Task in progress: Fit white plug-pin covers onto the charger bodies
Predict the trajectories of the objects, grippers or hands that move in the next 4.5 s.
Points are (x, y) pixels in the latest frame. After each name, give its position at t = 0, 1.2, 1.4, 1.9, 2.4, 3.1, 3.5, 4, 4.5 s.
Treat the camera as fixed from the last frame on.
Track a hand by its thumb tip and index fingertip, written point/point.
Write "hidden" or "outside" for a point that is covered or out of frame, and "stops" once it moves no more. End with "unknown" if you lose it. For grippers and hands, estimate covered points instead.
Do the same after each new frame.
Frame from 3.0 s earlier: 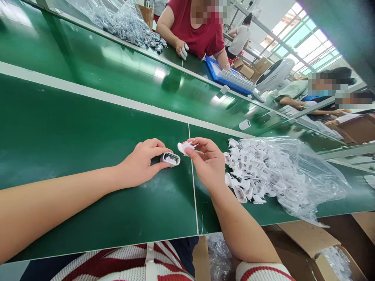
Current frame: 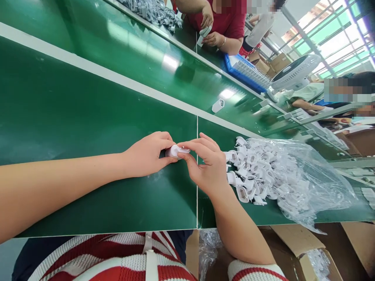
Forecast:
white charger body: (172, 152) (185, 42) (160, 49) (153, 39) stops
white plug-pin cover: (178, 151) (189, 27) (161, 33) (156, 17) stops
white charger body: (218, 105) (218, 105) (218, 105) (206, 88) (197, 153) (180, 151) (172, 151) (169, 152) (170, 154)
white plug-pin cover: hidden (239, 154) (245, 152) (237, 164) (211, 161) (205, 146) (179, 148) (175, 150) (176, 152)
left hand: (180, 159)/(179, 157) (160, 61)/(144, 73) (149, 48)/(128, 52) (194, 94)/(189, 91) (180, 156)/(176, 145) (176, 159)/(178, 150) (177, 159)/(174, 151) stops
right hand: (184, 150)/(176, 149) (217, 153)/(221, 150) (225, 140)/(223, 144) (206, 140)/(199, 136) (187, 161)/(192, 155) (203, 136)/(188, 134) (180, 150)/(177, 146) (180, 148)/(170, 147) (179, 149)/(168, 147)

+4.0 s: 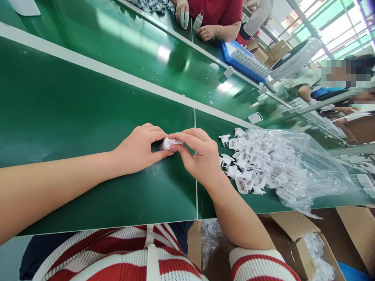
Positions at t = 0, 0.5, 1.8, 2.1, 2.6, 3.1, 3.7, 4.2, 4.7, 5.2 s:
white charger body: (165, 145) (166, 147) (148, 43) (118, 27) outside stops
white plug-pin cover: (171, 143) (172, 145) (167, 16) outside hidden hidden hidden hidden hidden hidden
white charger body: (255, 118) (255, 118) (255, 118) (255, 118) (255, 118) (239, 100) (173, 151) (164, 153) (160, 152) (159, 151)
white plug-pin cover: (225, 139) (225, 139) (225, 139) (224, 132) (246, 111) (259, 108) (195, 131) (169, 150) stops
left hand: (175, 151)/(171, 145) (175, 152)/(171, 146) (137, 58)/(124, 50) unknown
right hand: (177, 141)/(167, 140) (176, 142)/(165, 141) (231, 137)/(236, 129) (223, 135)/(222, 129) (239, 112)/(247, 102) (258, 107)/(245, 96) (197, 133)/(190, 126) (177, 150)/(166, 146) (176, 149)/(164, 145) (175, 147)/(166, 149)

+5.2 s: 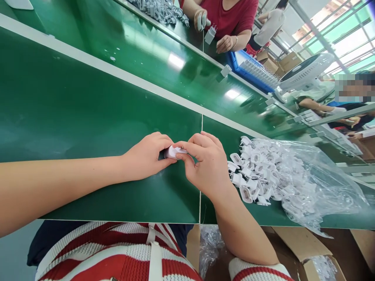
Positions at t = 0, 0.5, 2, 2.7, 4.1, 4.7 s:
white charger body: (169, 153) (160, 153) hidden (160, 182) hidden (187, 186)
white plug-pin cover: (175, 151) (172, 152) (183, 178) (179, 171) (178, 148) (183, 157)
left hand: (178, 161)/(178, 154) (176, 160)/(177, 157) (164, 169)/(190, 163) (158, 155)/(173, 166) (172, 146)/(164, 163) (175, 154)/(169, 171)
right hand: (183, 150)/(175, 151) (178, 151)/(174, 149) (180, 168)/(181, 160) (168, 175)/(175, 159) (177, 158)/(179, 157) (199, 162)/(186, 171)

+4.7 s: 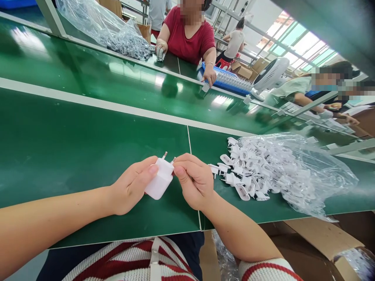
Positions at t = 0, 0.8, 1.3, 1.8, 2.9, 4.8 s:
white charger body: (157, 184) (150, 168) (134, 183) (131, 170) (112, 77) (56, 60)
white plug-pin cover: (165, 165) (149, 146) (123, 154) (124, 151) (108, 66) (44, 43)
left hand: (158, 164)/(159, 180) (155, 145)/(160, 160) (156, 148)/(169, 166) (164, 164)/(164, 148) (117, 92)/(99, 81) (138, 144)/(136, 137)
right hand: (178, 167)/(169, 177) (152, 179)/(154, 149) (165, 174)/(163, 155) (164, 163)/(163, 148) (208, 165)/(209, 155) (258, 139)/(265, 139)

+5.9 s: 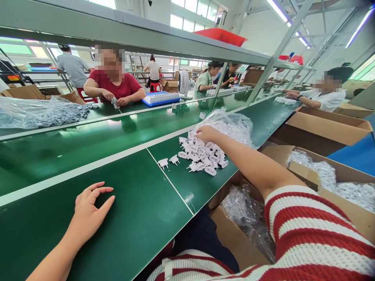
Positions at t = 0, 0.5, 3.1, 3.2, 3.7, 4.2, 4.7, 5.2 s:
white plug-pin cover: hidden (173, 144) (124, 202) (123, 203) (125, 190) (124, 194) stops
left hand: (112, 196)/(111, 191) (112, 197)/(112, 192) (122, 208)/(121, 209) (121, 210)/(120, 210) (111, 199)/(114, 201) (114, 201)/(118, 199) (115, 204)/(119, 202) (115, 204)/(118, 203)
right hand: (194, 137)/(195, 134) (169, 144)/(171, 140) (123, 207)/(125, 204) (123, 206)/(125, 204) (124, 185)/(126, 190) (123, 192)/(125, 195) (124, 192)/(126, 204) (124, 189)/(127, 205)

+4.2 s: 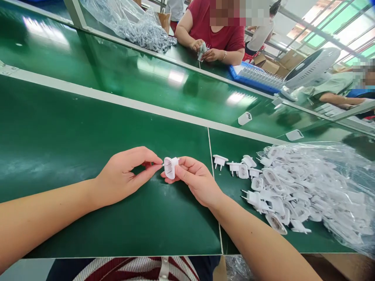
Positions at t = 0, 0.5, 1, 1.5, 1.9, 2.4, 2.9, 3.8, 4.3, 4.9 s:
white charger body: (244, 119) (244, 119) (244, 119) (244, 119) (244, 119) (237, 107) (194, 179) (167, 173) stops
white plug-pin cover: (171, 167) (170, 171) (171, 168) (180, 157) (205, 145) (216, 140) (207, 157) (175, 169) stops
left hand: (158, 167)/(162, 167) (158, 171)/(162, 172) (158, 172)/(162, 174) (160, 153)/(156, 142) (203, 121)/(198, 107) (207, 113)/(201, 111) (182, 174)/(176, 167) (175, 177)/(178, 172) stops
right hand: (174, 166)/(170, 168) (175, 169)/(167, 179) (178, 165)/(168, 182) (184, 160)/(177, 161) (208, 144)/(210, 148) (222, 138)/(215, 138) (204, 151)/(202, 151) (180, 169)/(176, 165) (180, 168)/(174, 166) (178, 169)/(173, 168)

